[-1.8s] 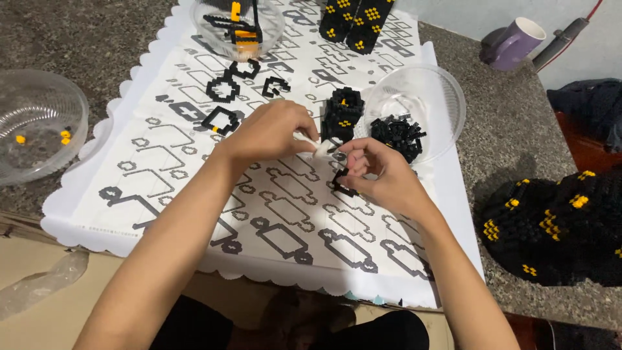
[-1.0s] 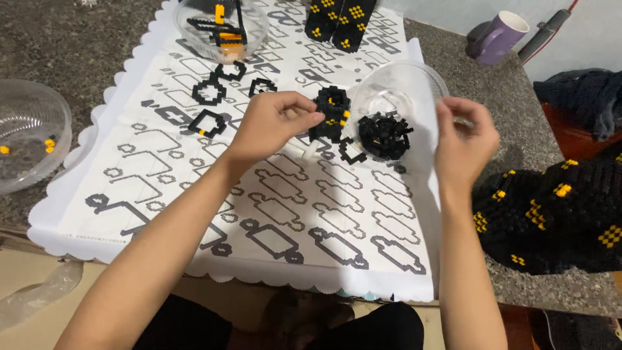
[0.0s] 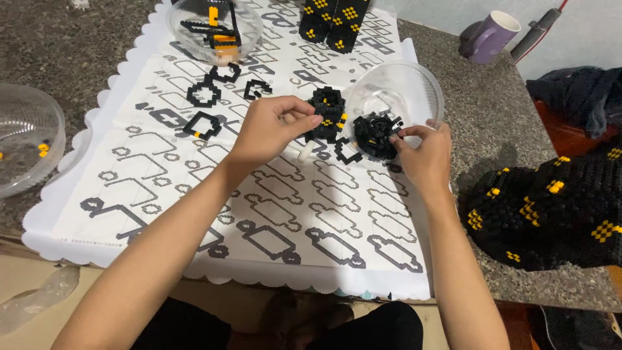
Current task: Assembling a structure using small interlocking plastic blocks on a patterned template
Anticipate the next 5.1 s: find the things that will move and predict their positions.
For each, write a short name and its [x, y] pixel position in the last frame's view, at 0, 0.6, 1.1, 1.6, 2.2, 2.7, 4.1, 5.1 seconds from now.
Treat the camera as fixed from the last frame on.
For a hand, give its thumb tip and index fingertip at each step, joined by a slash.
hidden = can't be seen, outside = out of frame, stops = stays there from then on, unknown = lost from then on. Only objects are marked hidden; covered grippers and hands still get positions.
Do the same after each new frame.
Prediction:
black block ring with yellow accent: [341, 145] [338, 145] [339, 146] [345, 147] [346, 148] [346, 148] [338, 162] [339, 153]
tiny black block: [397, 135] [395, 134] [413, 113] [409, 106] [404, 112] [389, 116] [343, 144] [346, 137]
left hand: [316, 124]/[315, 119] [320, 129]/[321, 125] [326, 129]/[320, 131] [326, 137]/[324, 130] [324, 138]/[325, 131] [324, 137]/[327, 129] [336, 150]/[344, 143] [334, 144]/[339, 134]
right hand: [395, 140]/[402, 135] [397, 139]/[401, 137] [418, 112]/[420, 112] [410, 111]/[415, 106] [398, 117]/[409, 103] [387, 122]/[397, 105] [348, 155]/[347, 132] [346, 147]/[350, 127]

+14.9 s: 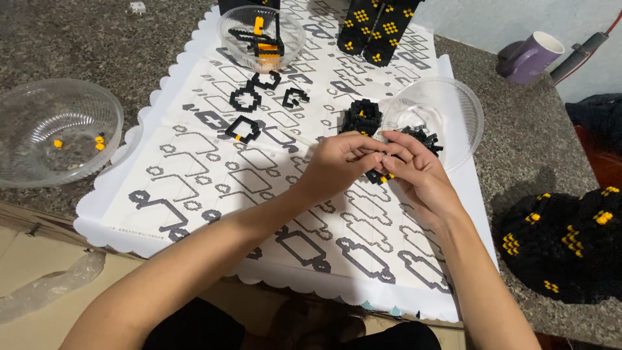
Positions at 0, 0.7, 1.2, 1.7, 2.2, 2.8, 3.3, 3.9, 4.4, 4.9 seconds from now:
small white plastic block hammer: hidden [335, 160] [351, 154] [367, 150] [359, 164] [359, 167] [360, 167] [366, 163] [353, 167] [366, 162]
black block ring with yellow accent: [379, 172] [360, 191] stops
left hand: [377, 156]/[386, 151] [336, 168]/[338, 156] [344, 155]/[342, 156] [361, 150]/[358, 154] [351, 169]/[345, 174] [355, 168]/[347, 173] [360, 165]/[351, 172] [357, 162]/[358, 163] [354, 170]/[347, 174] [359, 162]/[360, 164]
right hand: [387, 162]/[386, 135] [361, 186]/[359, 166] [357, 205]/[359, 164] stops

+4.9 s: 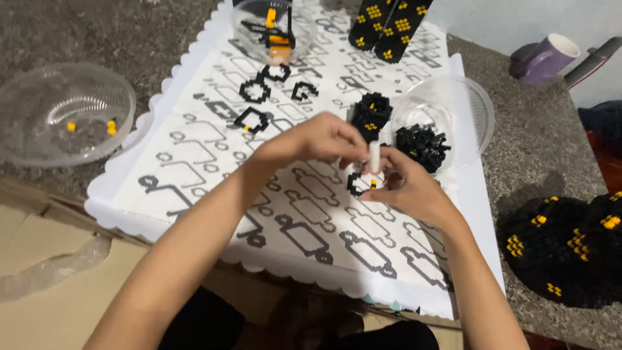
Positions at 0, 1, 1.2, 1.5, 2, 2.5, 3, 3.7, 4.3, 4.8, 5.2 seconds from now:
small white plastic block hammer: [373, 157] [362, 163] [363, 165] [350, 141] [338, 144] [344, 148] [364, 165] [369, 163] [369, 132] [362, 147] [357, 158]
black block ring with yellow accent: [363, 183] [362, 186] [362, 185] [363, 186] [369, 183] [367, 184] [364, 188] [364, 186] [362, 187] [377, 174] [385, 156]
left hand: [366, 157]/[367, 159] [367, 166]/[358, 167] [366, 169]/[362, 167] [348, 142]/[343, 142] [361, 148]/[363, 151] [344, 148]/[350, 139] [358, 164]/[353, 167] [360, 172]/[360, 171] [365, 133]/[365, 133] [369, 144]/[368, 143] [376, 148]/[377, 141]
right hand: [364, 201]/[365, 156] [361, 203]/[365, 155] [363, 203]/[366, 154] [363, 202]/[365, 154] [366, 200]/[367, 154] [364, 201]/[367, 154] [363, 202]/[369, 155] [365, 203]/[369, 151] [362, 206]/[367, 155] [372, 179]/[383, 137] [450, 126]/[461, 114]

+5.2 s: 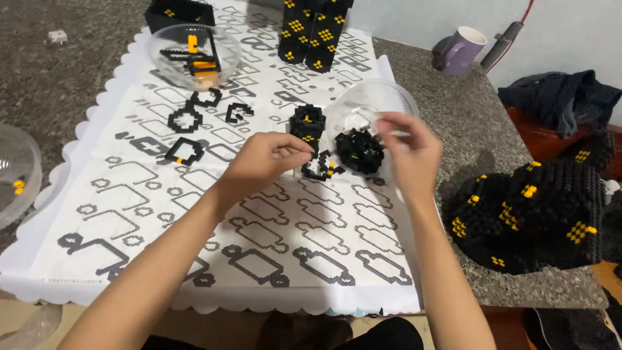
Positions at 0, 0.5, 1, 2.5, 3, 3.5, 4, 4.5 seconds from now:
left hand: [309, 160]/[311, 153] [305, 160]/[306, 153] [304, 161]/[304, 152] [311, 161]/[313, 155] [311, 159]/[316, 154] [317, 164]/[317, 153] [313, 157]/[318, 146] [315, 153]/[320, 143]
right hand: [373, 128]/[381, 116] [392, 139]/[396, 128] [387, 148]/[391, 138] [337, 170]/[341, 153] [332, 169]/[332, 155] [328, 168]/[330, 154] [328, 165]/[330, 152] [324, 163]/[330, 149]

